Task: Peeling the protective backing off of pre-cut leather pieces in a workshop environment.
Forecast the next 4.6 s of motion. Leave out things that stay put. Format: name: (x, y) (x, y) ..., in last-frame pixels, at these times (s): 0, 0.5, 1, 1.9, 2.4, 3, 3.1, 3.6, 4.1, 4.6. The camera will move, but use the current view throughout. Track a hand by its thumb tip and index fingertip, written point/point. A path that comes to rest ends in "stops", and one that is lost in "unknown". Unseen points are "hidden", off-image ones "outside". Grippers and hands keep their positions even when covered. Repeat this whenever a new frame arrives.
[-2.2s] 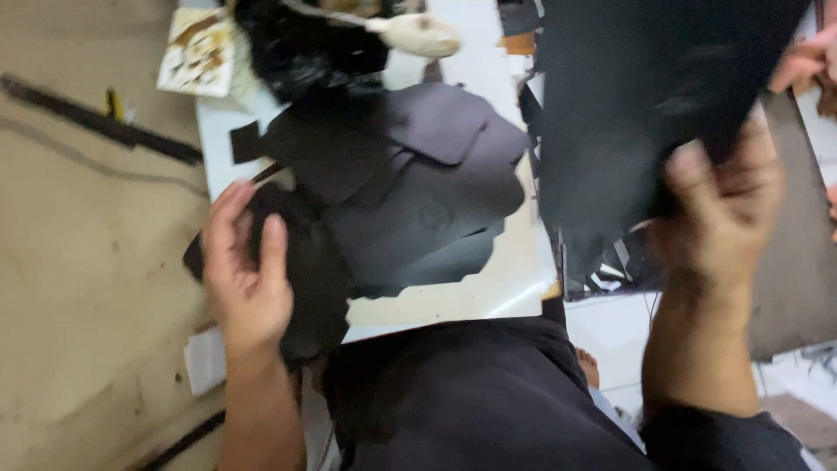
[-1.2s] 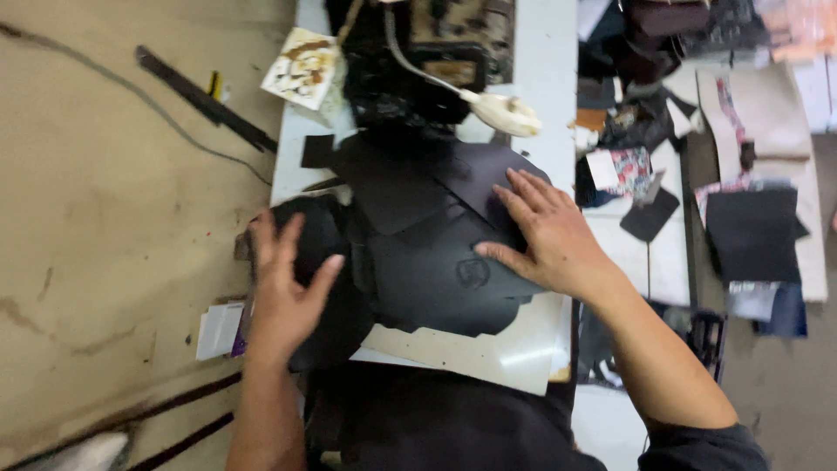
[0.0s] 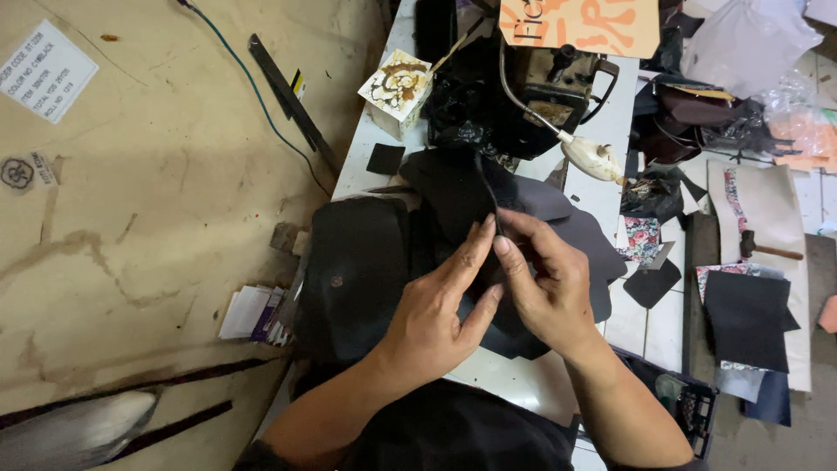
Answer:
black leather flap with metal snap: (497, 222) (492, 239) (488, 230) (514, 237) (520, 228) (510, 226) (513, 225) (510, 223) stops
left hand: (497, 283)/(499, 214) (476, 267)/(483, 232) (482, 263)/(478, 211) (497, 288)/(495, 252) (518, 295)/(506, 246) (495, 291)/(491, 271) (495, 292)/(496, 276) (496, 295)/(503, 283) (489, 297)/(492, 292) (485, 297)/(488, 291)
right hand: (499, 243)/(500, 210) (492, 258)/(480, 246) (489, 264)/(488, 233) (516, 279)/(512, 271) (524, 288)/(517, 273) (501, 295)/(499, 280) (502, 292)/(502, 282) (505, 291)/(503, 290) (501, 296)/(495, 295) (496, 297)/(489, 296)

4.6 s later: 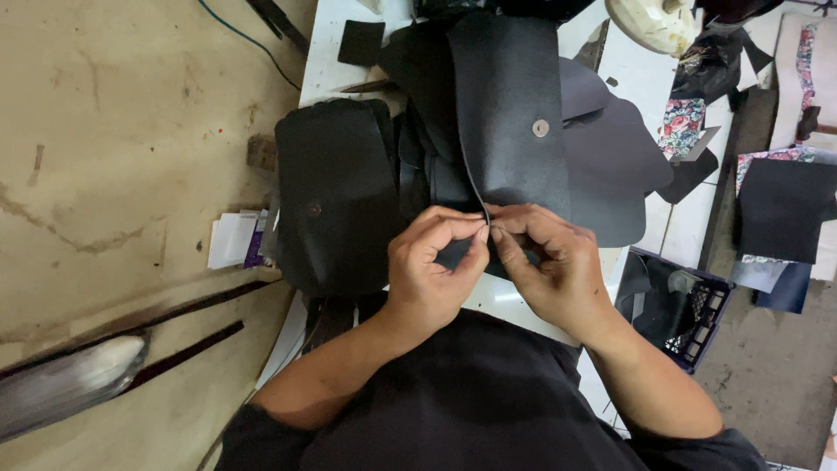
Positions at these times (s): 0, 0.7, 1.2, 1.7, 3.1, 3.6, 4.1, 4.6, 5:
black leather flap with metal snap: (510, 131) (504, 129) (504, 131) (498, 131) (491, 130) (493, 134) (497, 130) (510, 125) (515, 126)
left hand: (482, 231)/(486, 225) (470, 233)/(470, 228) (465, 235)/(469, 231) (466, 238)/(471, 233) (466, 240)/(465, 235) (465, 240)/(467, 237) (468, 232)/(458, 249) (475, 222)/(471, 237) (489, 221)/(491, 224)
right hand: (496, 232)/(487, 231) (479, 234)/(471, 236) (486, 232)/(480, 235) (479, 235)/(474, 235) (470, 236)/(470, 235) (479, 230)/(474, 231) (478, 241)/(484, 241) (479, 233)/(492, 236) (508, 221)/(504, 214)

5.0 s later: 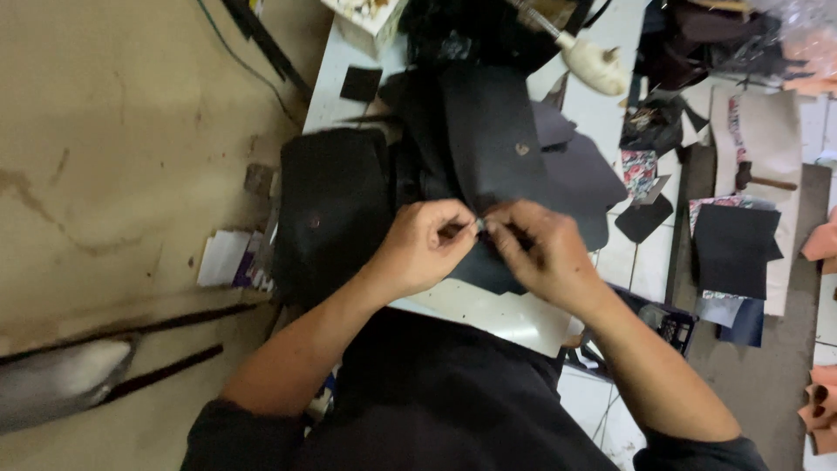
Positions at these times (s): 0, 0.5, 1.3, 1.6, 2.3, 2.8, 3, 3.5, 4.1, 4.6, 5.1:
black leather flap with metal snap: (494, 150) (491, 152) (497, 150) (497, 150) (513, 157) (515, 152) (512, 146) (504, 149) (565, 160) (460, 168) (449, 210)
leather panel with green strip: hidden hidden hidden hidden hidden hidden hidden hidden (537, 228) (478, 233) (472, 251)
left hand: (474, 230)/(475, 233) (469, 234)/(468, 238) (476, 227)/(468, 243) (475, 223)/(472, 247) (483, 229)/(481, 253) (513, 231)/(509, 256) (525, 233)/(521, 253) (513, 234)/(500, 256) (503, 234)/(484, 270) (489, 233)/(478, 261) (515, 231)/(497, 248)
right hand: (490, 229)/(486, 223) (475, 231)/(474, 228) (485, 225)/(484, 227) (483, 223)/(479, 228) (480, 232)/(489, 247) (522, 244)/(515, 234) (538, 239)/(531, 228) (535, 228)/(539, 202) (586, 188)/(592, 192) (525, 226)/(516, 179) (537, 219)/(516, 200)

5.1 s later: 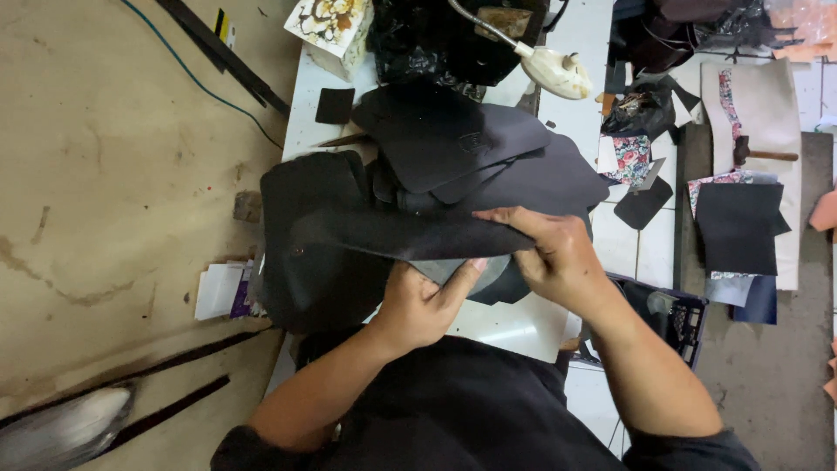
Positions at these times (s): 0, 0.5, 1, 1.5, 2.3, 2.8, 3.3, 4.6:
black leather flap with metal snap: (425, 232) (431, 208) (449, 187) (483, 184) (525, 275) (546, 247) (516, 266) (517, 273)
leather panel with green strip: (451, 271) (449, 261) (463, 268) (469, 256) (457, 293) (440, 253) (441, 275) (430, 280)
left hand: (490, 250)/(475, 267) (477, 258)/(468, 278) (446, 233)/(436, 252) (451, 259)/(429, 277) (450, 222)/(442, 234) (400, 198)/(405, 208) (454, 226)/(450, 189) (451, 214)/(439, 220)
right hand: (517, 230)/(492, 214) (500, 245)/(489, 214) (480, 241)/(466, 232) (523, 240)/(512, 165) (506, 209)/(505, 211) (589, 163)/(580, 162) (492, 206)/(488, 203) (517, 226)/(512, 185)

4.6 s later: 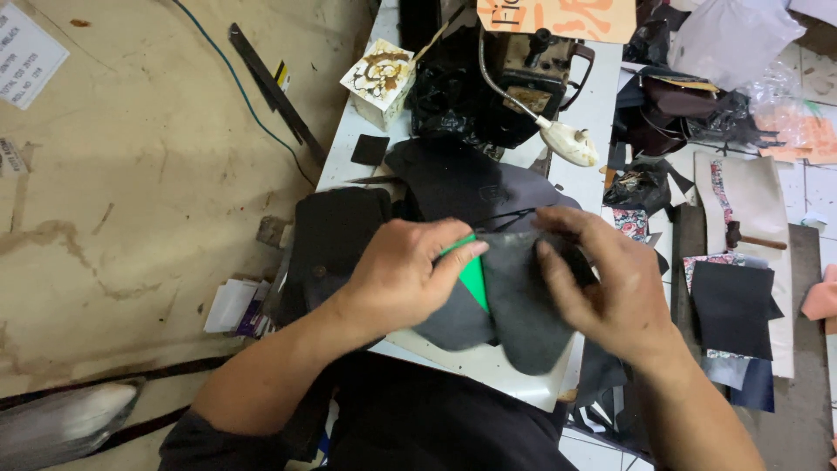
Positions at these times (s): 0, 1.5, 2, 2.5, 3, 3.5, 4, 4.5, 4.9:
black leather flap with metal snap: (530, 298) (622, 292) hidden hidden hidden hidden hidden hidden hidden
leather panel with green strip: (451, 298) (415, 282) (413, 361) (51, 329) (99, 336) (185, 316) (372, 292) (664, 294) (704, 266)
black leather flap with metal snap: (337, 255) (337, 255) (337, 255) (337, 255) (323, 267) (349, 251) (379, 226) (362, 300) (321, 327)
left hand: (476, 242)/(465, 247) (448, 297)/(434, 215) (373, 309)/(383, 312) outside outside (62, 321)/(58, 298) (310, 265)/(288, 240) (288, 246)/(265, 221) (257, 325)/(242, 334)
right hand: (533, 258)/(531, 223) (741, 310)/(744, 243) unknown

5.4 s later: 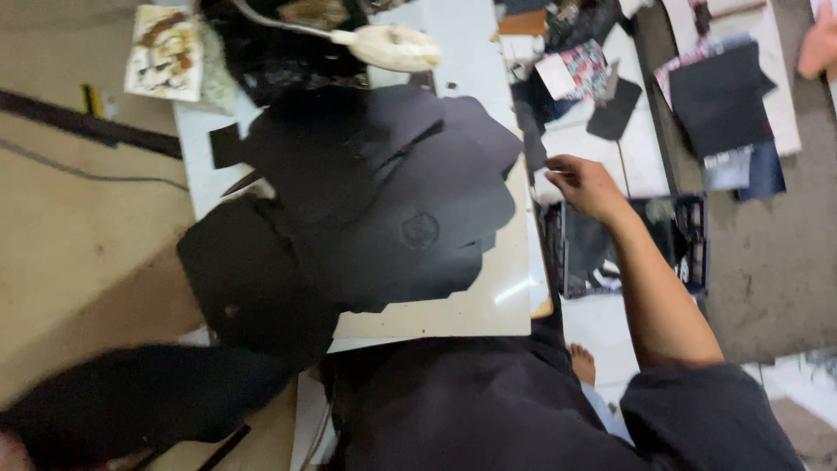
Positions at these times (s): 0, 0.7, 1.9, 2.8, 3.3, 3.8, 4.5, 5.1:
black leather flap with metal snap: (264, 335) (231, 308) (230, 300) stops
rounded black leather panel: (412, 225) (412, 225) (373, 239) (384, 246) (385, 248) (386, 249) (388, 255) (400, 257)
right hand: (550, 174)/(546, 161) (301, 247)/(293, 184) (318, 239)/(314, 219) (339, 235)/(331, 227) (341, 241)/(332, 235) (340, 243)/(334, 241) (322, 254)/(317, 257) (328, 252)/(323, 255)

